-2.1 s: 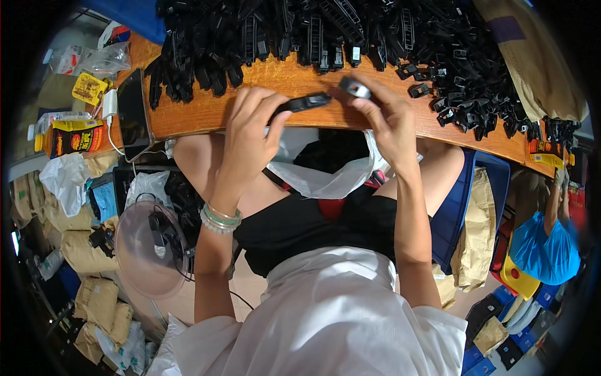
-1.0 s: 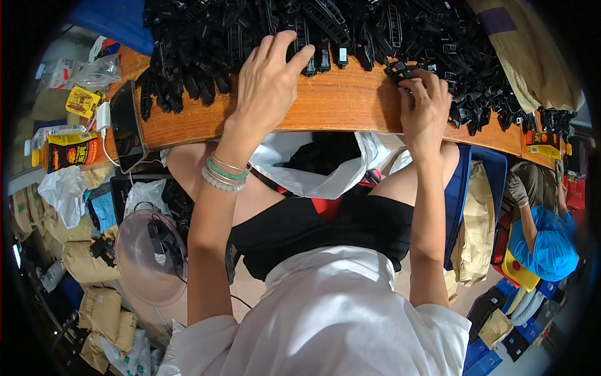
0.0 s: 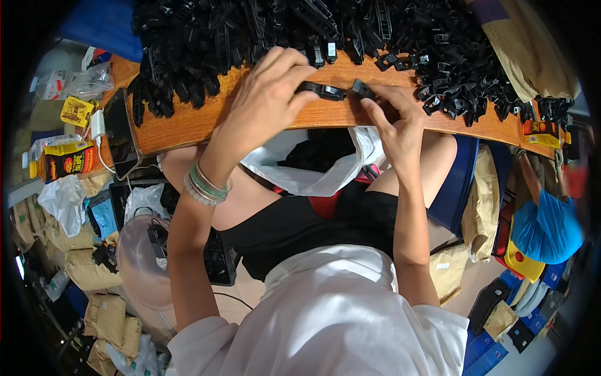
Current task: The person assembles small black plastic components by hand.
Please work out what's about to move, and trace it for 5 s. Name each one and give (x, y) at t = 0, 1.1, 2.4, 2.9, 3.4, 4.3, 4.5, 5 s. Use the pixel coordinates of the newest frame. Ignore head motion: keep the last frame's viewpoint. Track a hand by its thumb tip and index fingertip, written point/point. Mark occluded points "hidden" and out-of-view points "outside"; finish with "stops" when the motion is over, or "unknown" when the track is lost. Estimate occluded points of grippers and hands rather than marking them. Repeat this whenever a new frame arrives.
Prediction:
long black plastic clip: (317, 52) (313, 82) (324, 135) hidden hidden hidden hidden hidden
small black plastic cap: (386, 62) (385, 74) (337, 135) hidden hidden hidden hidden hidden
long black plastic clip: hidden hidden hidden (331, 80) (322, 93) hidden hidden hidden
small black plastic cap: hidden hidden (407, 67) (398, 62) (369, 86) hidden hidden hidden
long black plastic clip: hidden hidden hidden (351, 67) (351, 67) (351, 67) (357, 71) (326, 95)
small black plastic cap: hidden hidden hidden hidden (408, 61) (408, 61) (404, 63) (350, 98)
left hand: (314, 96)/(316, 76) (309, 99)/(320, 82) (319, 67)/(330, 52) (323, 86)/(326, 76) (305, 98)/(305, 81) (343, 98)/(330, 74) (348, 88)/(338, 70) (312, 99)/(311, 85)
right hand: (363, 103)/(370, 88) (389, 82)/(389, 72) (349, 140)/(349, 120) (404, 71)/(403, 63) (368, 95)/(377, 80) (391, 105)/(386, 89) (413, 70)/(411, 59) (353, 103)/(351, 85)

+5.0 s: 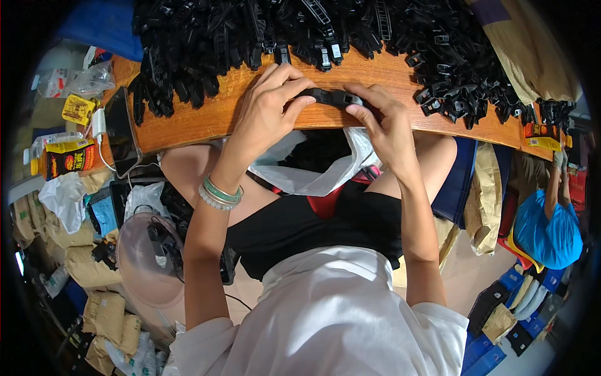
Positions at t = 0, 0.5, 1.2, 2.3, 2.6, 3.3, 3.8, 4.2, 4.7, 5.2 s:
long black plastic clip: (324, 96) (322, 115) hidden hidden hidden hidden hidden hidden hidden hidden
small black plastic cap: (348, 99) (334, 116) hidden hidden hidden hidden hidden hidden hidden hidden
long black plastic clip: (322, 55) (322, 55) (326, 72) (345, 80) (347, 82) hidden hidden hidden hidden hidden
small black plastic cap: hidden hidden (385, 83) (364, 94) (363, 92) hidden hidden hidden hidden hidden
long black plastic clip: (333, 47) (333, 47) (333, 47) (333, 47) (333, 47) (335, 51) (328, 82) (329, 94) (329, 102) hidden
small black plastic cap: hidden hidden hidden hidden hidden (383, 83) (389, 93) (359, 94) (345, 102) hidden
long black plastic clip: hidden hidden hidden hidden hidden hidden (334, 67) (334, 67) (334, 67) (351, 89)
left hand: (310, 100)/(309, 86) (318, 105)/(323, 90) (318, 106)/(337, 84) (335, 91)/(342, 76) (328, 86)/(343, 78) (347, 84)/(342, 62) (318, 106)/(318, 89) (316, 99)/(313, 83) (321, 94)/(327, 81) (331, 87)/(351, 75)
right hand: (351, 104)/(349, 86) (350, 125)/(341, 105) (390, 95)/(395, 82) (360, 107)/(372, 99) (362, 106)/(373, 94) (377, 89)/(386, 76) (388, 103)/(395, 90) (362, 108)/(365, 91) (351, 115)/(350, 96) (426, 89)/(427, 80)

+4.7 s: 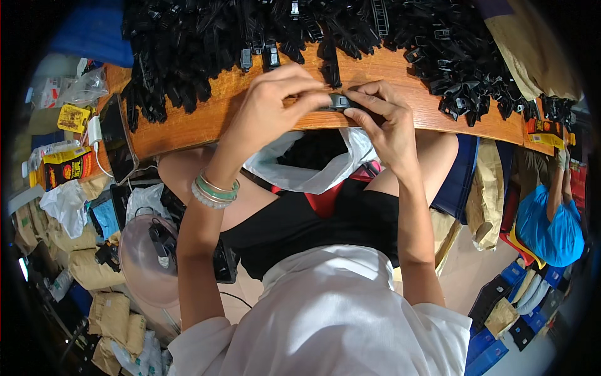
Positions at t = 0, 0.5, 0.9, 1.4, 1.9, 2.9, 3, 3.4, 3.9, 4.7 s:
white plastic sack: (315, 175) (315, 175) (315, 175) (315, 175) (315, 175) (358, 189) (355, 188) (346, 179) (341, 191) (341, 191)
long black plastic clip: (330, 64) (347, 87) (331, 100) (333, 101) (317, 119) hidden hidden hidden hidden hidden
small black plastic cap: hidden (426, 79) (381, 86) (356, 103) (340, 120) hidden hidden hidden hidden hidden
heap of black plastic clips: (227, 38) (227, 38) (227, 38) (227, 38) (227, 38) (227, 38) (227, 38) (227, 38) (227, 38) (219, 18)
left hand: (315, 94)/(321, 80) (326, 85)/(346, 73) (315, 104)/(315, 89) (315, 104)/(317, 91) (304, 118)/(302, 104) (320, 239)/(317, 237) (314, 243)/(309, 245) (308, 244)/(303, 244) (302, 150)/(302, 115) (213, 24)/(183, 19)
right hand: (347, 114)/(346, 94) (425, 84)/(426, 76) (376, 93)/(381, 81) (355, 117)/(360, 98) (344, 133)/(348, 112) (396, 202)/(401, 195) (377, 210)/(378, 195) (331, 197)/(329, 198) (408, 106)/(412, 89) (241, 130)/(226, 119)

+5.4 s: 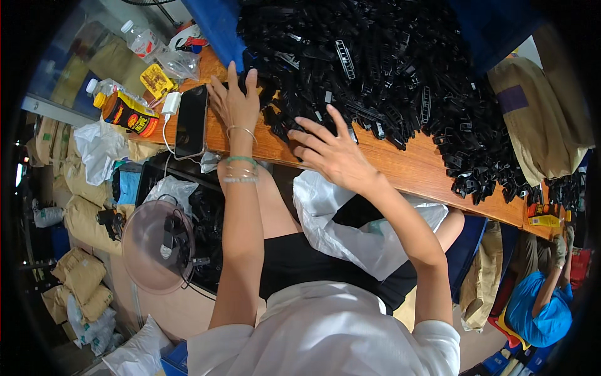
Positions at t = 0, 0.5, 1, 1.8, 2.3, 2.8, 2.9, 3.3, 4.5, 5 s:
small black plastic cap: hidden hidden (341, 147) (356, 171) (370, 165) (362, 167) (363, 166) hidden hidden hidden
long black plastic clip: hidden hidden hidden (337, 137) (347, 158) (351, 162) (352, 161) hidden hidden hidden
heap of black plastic clips: (324, 80) (347, 78) (345, 79) (344, 100) stops
long black plastic clip: hidden hidden (418, 155) (418, 155) (418, 155) (418, 155) (418, 155) (418, 155) (382, 174) hidden
small black plastic cap: hidden hidden hidden hidden hidden hidden hidden (458, 189) (401, 181) hidden
left hand: (259, 71)/(239, 61) (327, 71)/(298, 59) (309, 93)/(290, 72) (332, 140)/(338, 123) (336, 159)/(339, 146) (346, 167)/(349, 155) (347, 169)/(349, 156) (348, 169)/(351, 161) (371, 177)/(376, 166) (362, 168)/(369, 153)
right hand: (305, 160)/(302, 152) (318, 153)/(318, 141) (334, 162)/(327, 150) (360, 182)/(366, 168) (369, 176)/(376, 164) (369, 180)/(373, 166) (369, 180)/(373, 166) (455, 202)/(457, 194) (401, 194)/(404, 177) (438, 198)/(439, 186)

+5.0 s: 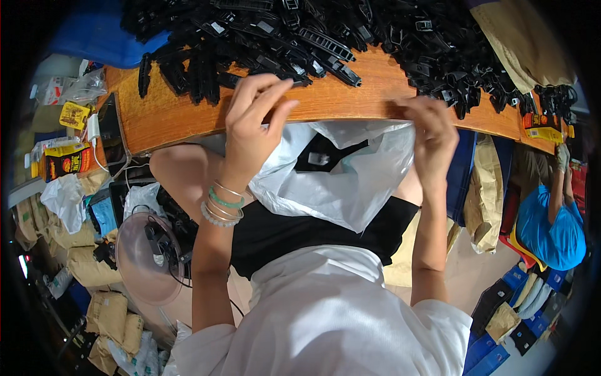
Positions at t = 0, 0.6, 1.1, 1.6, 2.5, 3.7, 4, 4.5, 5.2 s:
small black plastic cap: hidden (382, 96) (361, 98) (339, 109) hidden hidden hidden hidden hidden
long black plastic clip: (338, 68) (338, 68) (338, 68) (338, 68) (369, 100) (338, 164) hidden hidden hidden
small black plastic cap: hidden hidden hidden hidden (408, 80) (330, 175) hidden hidden hidden
long black plastic clip: (327, 44) (327, 44) (327, 44) (327, 44) (327, 44) (367, 76) (351, 91) (346, 105) (342, 103)
small black plastic cap: hidden hidden hidden hidden hidden (401, 79) (401, 81) (369, 106) (358, 106)
left hand: (296, 107)/(298, 87) (296, 108)/(310, 95) (307, 108)/(308, 91) (314, 115)/(317, 103) (361, 109)/(366, 88) (352, 78)/(365, 60) (349, 101)/(354, 85) (334, 112)/(337, 98) (338, 112)/(340, 98)
right hand: (411, 118)/(407, 104) (385, 105)/(385, 86) (362, 112)/(361, 89) (347, 123)/(344, 100) (420, 94)/(427, 76) (407, 94)/(412, 84) (399, 89)/(405, 81) (372, 122)/(371, 103) (370, 121)/(367, 100)

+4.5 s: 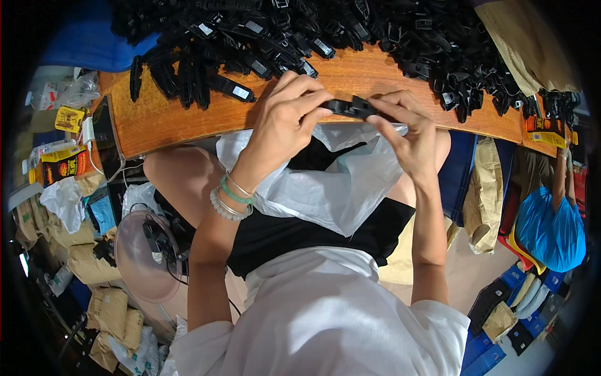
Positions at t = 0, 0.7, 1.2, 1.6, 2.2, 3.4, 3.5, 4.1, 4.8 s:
small black plastic cap: (363, 106) (351, 107) hidden hidden hidden hidden hidden hidden hidden
long black plastic clip: hidden hidden (284, 64) (318, 85) (317, 100) hidden hidden hidden hidden
small black plastic cap: hidden hidden (417, 72) (385, 76) (369, 62) hidden hidden hidden hidden
long black plastic clip: (231, 88) (231, 88) (231, 88) (231, 88) (231, 88) (255, 90) (265, 92) (294, 108) (288, 158)
small black plastic cap: hidden hidden hidden hidden hidden (369, 63) (367, 64) (331, 97) hidden
left hand: (326, 114)/(329, 98) (331, 113)/(332, 99) (275, 65)/(290, 45) (299, 93)/(314, 74) (296, 102)/(295, 85) (250, 98)/(247, 82) (263, 102)/(256, 85) (279, 117)/(279, 102) (288, 122)/(289, 101)
right hand: (367, 123)/(365, 103) (365, 122)/(362, 101) (422, 89)/(422, 77) (386, 78)/(398, 69) (375, 79)/(386, 67) (356, 76)/(365, 59) (357, 71)/(367, 56) (340, 109)/(339, 89) (365, 109)/(355, 89)

